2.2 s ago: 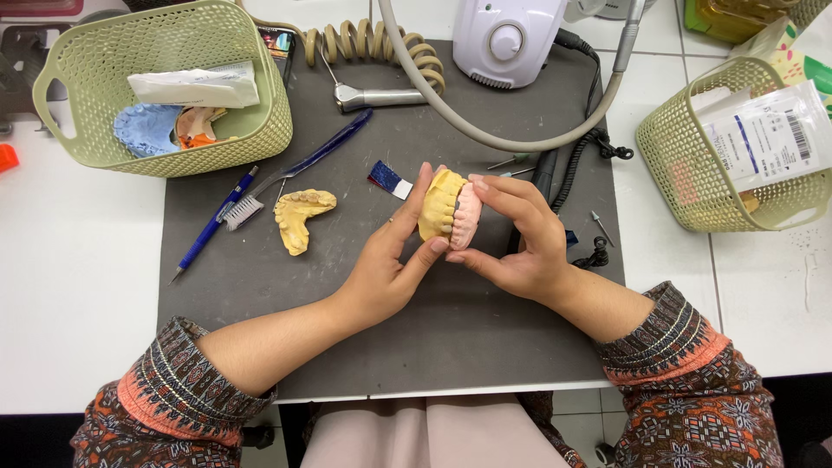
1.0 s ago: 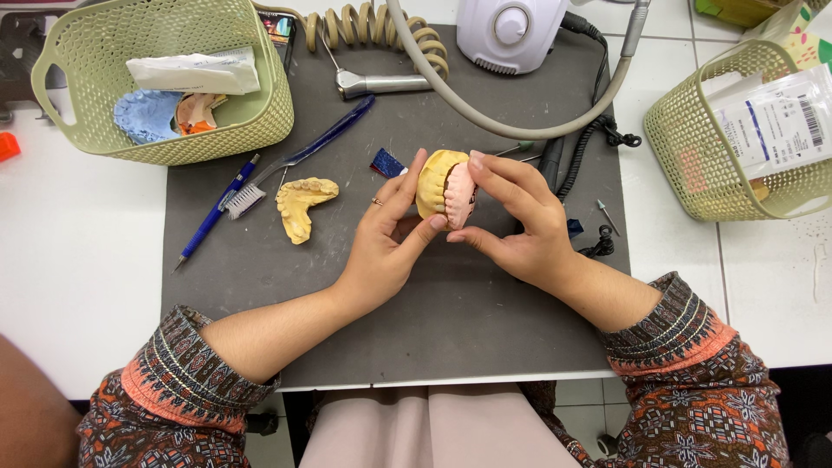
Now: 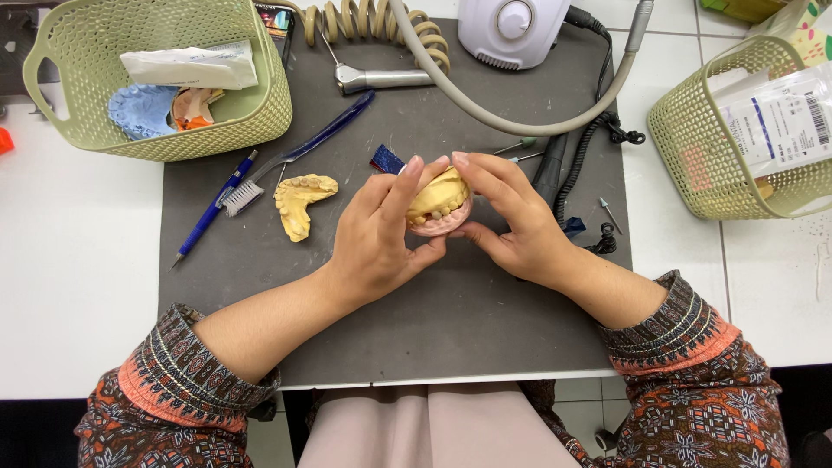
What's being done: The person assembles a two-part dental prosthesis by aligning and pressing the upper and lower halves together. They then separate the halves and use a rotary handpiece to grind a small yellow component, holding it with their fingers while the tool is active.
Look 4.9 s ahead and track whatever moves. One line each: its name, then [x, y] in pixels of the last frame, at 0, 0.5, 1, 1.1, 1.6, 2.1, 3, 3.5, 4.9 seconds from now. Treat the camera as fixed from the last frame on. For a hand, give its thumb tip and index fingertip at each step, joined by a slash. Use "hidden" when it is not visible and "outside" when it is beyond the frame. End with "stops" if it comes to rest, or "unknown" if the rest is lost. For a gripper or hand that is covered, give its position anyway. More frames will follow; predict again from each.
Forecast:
yellow and pink dental cast pair: [439, 204] [450, 220] [455, 231] [453, 229] [464, 243] [452, 243] [472, 236] [473, 241] [460, 230]
left hand: [440, 230]/[417, 159] [459, 251]/[406, 227] [466, 260]/[424, 239] [463, 260]/[422, 236] [457, 271]/[430, 237] [446, 275]/[417, 245] [442, 255]/[444, 202] [444, 262]/[449, 198] [439, 257]/[443, 184]
right hand: [457, 234]/[460, 165] [462, 233]/[480, 176] [461, 238]/[481, 187] [462, 246]/[485, 196] [467, 232]/[488, 191] [462, 247]/[488, 207] [454, 271]/[498, 191] [450, 277]/[496, 220] [443, 270]/[479, 203]

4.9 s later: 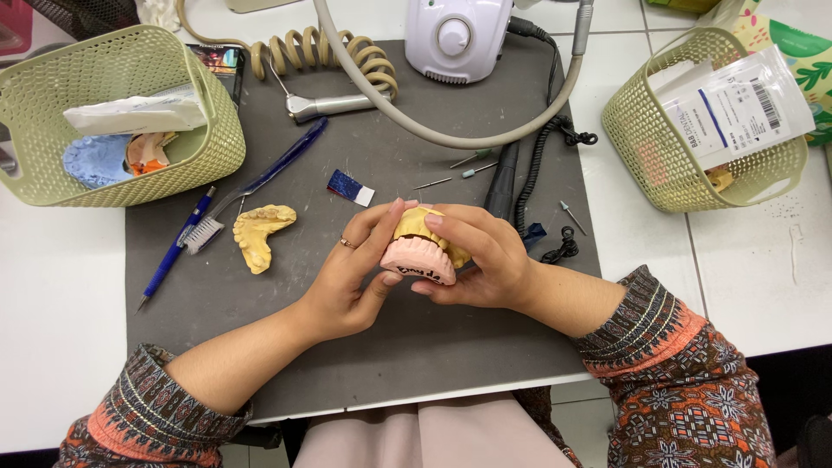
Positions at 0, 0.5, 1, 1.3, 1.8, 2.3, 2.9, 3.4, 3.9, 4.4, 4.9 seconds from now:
yellow and pink dental cast pair: [422, 247] [424, 251] [421, 244] [408, 225] [406, 240] [412, 269] [339, 302] [382, 250] [428, 237] [439, 272] [424, 289]
blue and white articulating paper strip: [350, 189] [350, 189] [350, 189] [350, 189] [350, 189] [350, 189] [326, 188] [325, 181] stops
left hand: [404, 275]/[401, 204] [400, 270]/[402, 207] [395, 259]/[402, 203] [382, 249]/[377, 189] [381, 267]/[374, 203] [404, 278]/[395, 176] [339, 284]/[362, 219] [357, 235]/[404, 173] [399, 267]/[401, 186] [416, 317]/[411, 213] [433, 317]/[369, 274]
right hand: [412, 287]/[435, 220] [408, 284]/[437, 216] [403, 298]/[433, 213] [450, 283]/[524, 234] [421, 293]/[451, 222] [458, 170]/[422, 169] [452, 191]/[451, 191] [457, 228]/[436, 177] [418, 286]/[451, 189] [442, 299]/[455, 238] [426, 335]/[473, 277]

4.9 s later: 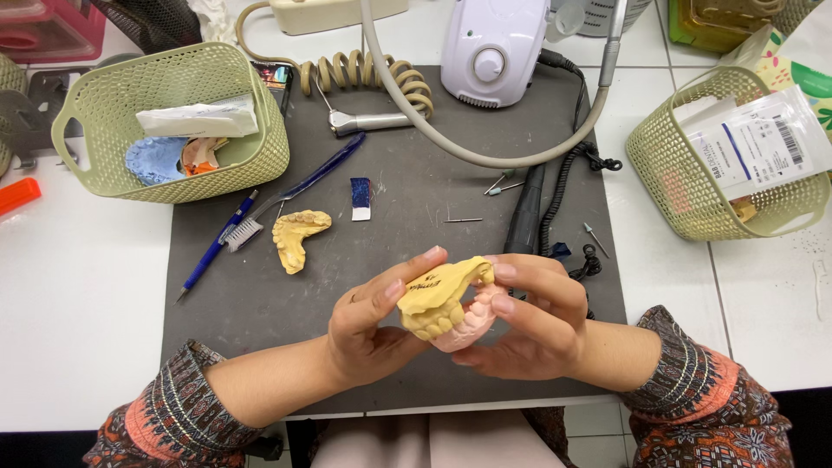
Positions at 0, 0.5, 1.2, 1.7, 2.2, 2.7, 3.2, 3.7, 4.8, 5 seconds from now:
yellow and pink dental cast pair: [449, 303] [453, 288] [461, 302] [462, 309] [461, 311] [462, 315] [467, 317] [468, 250] [430, 235] [423, 234]
left hand: [453, 332]/[399, 285] [456, 325]/[408, 278] [446, 344]/[418, 298] [449, 353]/[422, 307] [450, 350]/[423, 307] [445, 335]/[421, 300] [457, 333]/[428, 300] [452, 315]/[431, 245] [450, 257]/[417, 202] [432, 251]/[411, 201]
right hand: [447, 349]/[499, 294] [438, 326]/[496, 280] [450, 338]/[505, 293] [455, 345]/[507, 305] [454, 339]/[510, 312] [474, 319]/[504, 331] [474, 320]/[510, 333] [477, 304]/[502, 219] [452, 265]/[454, 227] [451, 270]/[447, 234]

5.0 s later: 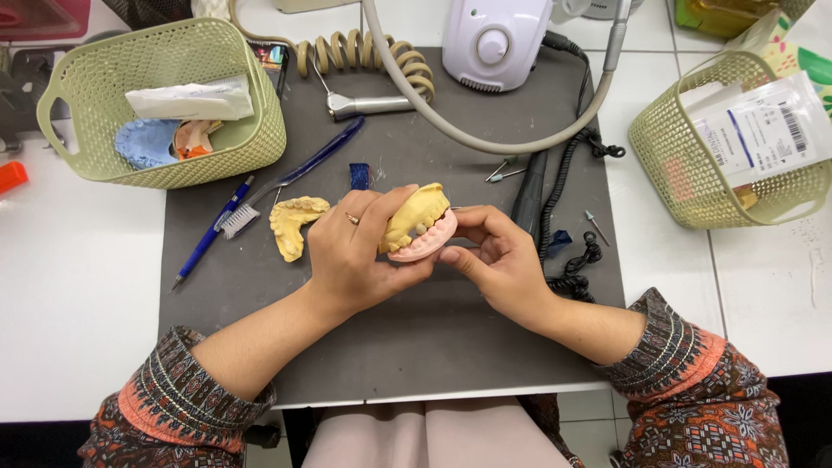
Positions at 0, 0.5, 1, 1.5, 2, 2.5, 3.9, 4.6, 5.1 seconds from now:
yellow and pink dental cast pair: [420, 224] [422, 248] [430, 255] [439, 248] [439, 255] [432, 256] [421, 257] [418, 260] [412, 237]
left hand: [429, 241]/[408, 189] [433, 276]/[421, 212] [443, 280]/[431, 216] [447, 283]/[435, 216] [456, 287]/[437, 224] [454, 287]/[431, 229] [442, 287]/[416, 231] [439, 289]/[409, 234] [431, 266]/[400, 216]
right hand: [447, 260]/[443, 225] [450, 287]/[440, 209] [460, 288]/[446, 219] [468, 281]/[463, 213] [457, 279]/[457, 218] [458, 276]/[453, 212] [455, 278]/[449, 215] [457, 282]/[451, 216] outside

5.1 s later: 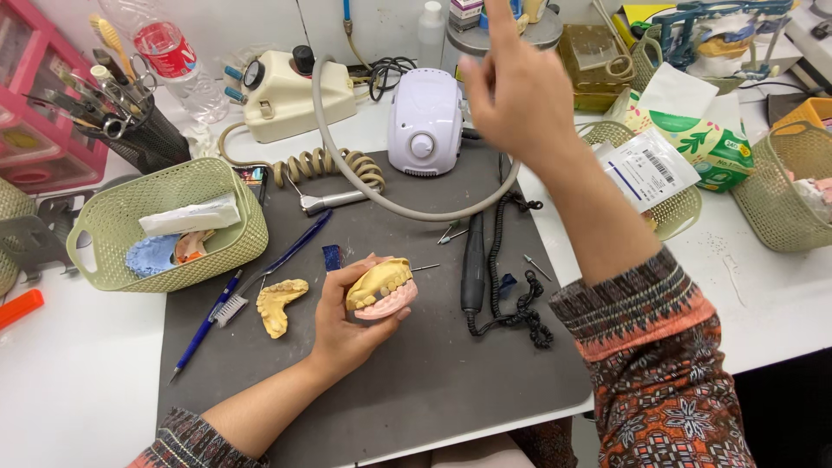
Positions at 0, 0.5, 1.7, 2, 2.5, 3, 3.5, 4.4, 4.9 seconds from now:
yellow and pink dental cast pair: [382, 289] [383, 272] [416, 284] [416, 285] [396, 295] [397, 292] [400, 296] [413, 279] [413, 283]
left hand: [403, 311]/[369, 271] [408, 298]/[365, 256] [406, 314]/[389, 257] [405, 311]/[392, 252] [403, 323]/[375, 264] [412, 322]/[385, 270] [413, 325]/[386, 272] [408, 310]/[387, 253] [406, 316]/[385, 260]

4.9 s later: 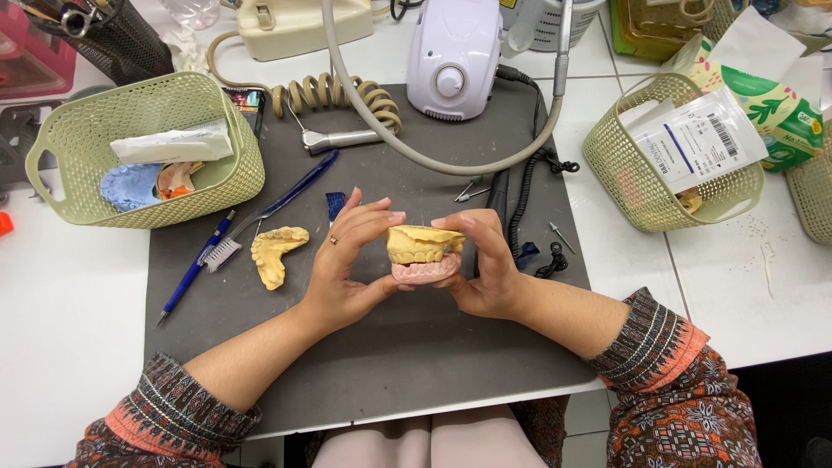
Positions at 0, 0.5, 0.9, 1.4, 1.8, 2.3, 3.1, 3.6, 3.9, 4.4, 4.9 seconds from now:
yellow and pink dental cast pair: [425, 254] [411, 268] [412, 274] [417, 279] [443, 293] [470, 320] [470, 323] [462, 315] [469, 306] [477, 308] [489, 310]
left hand: [413, 287]/[395, 224] [424, 307]/[396, 247] [430, 315]/[406, 251] [439, 322]/[410, 252] [480, 329]/[435, 258] [510, 351]/[476, 285] [513, 351]/[479, 292] [504, 368]/[459, 287] [500, 371]/[447, 276] [502, 377]/[455, 280] [507, 375]/[463, 289]
right hand: [431, 275]/[462, 219] [431, 273]/[437, 236] [433, 272]/[435, 238] [432, 280]/[431, 242] [439, 328]/[455, 235] [450, 354]/[468, 255] [456, 361]/[469, 258] [455, 351]/[485, 240] [477, 312]/[503, 240] [477, 326]/[522, 258] [481, 328]/[532, 261]

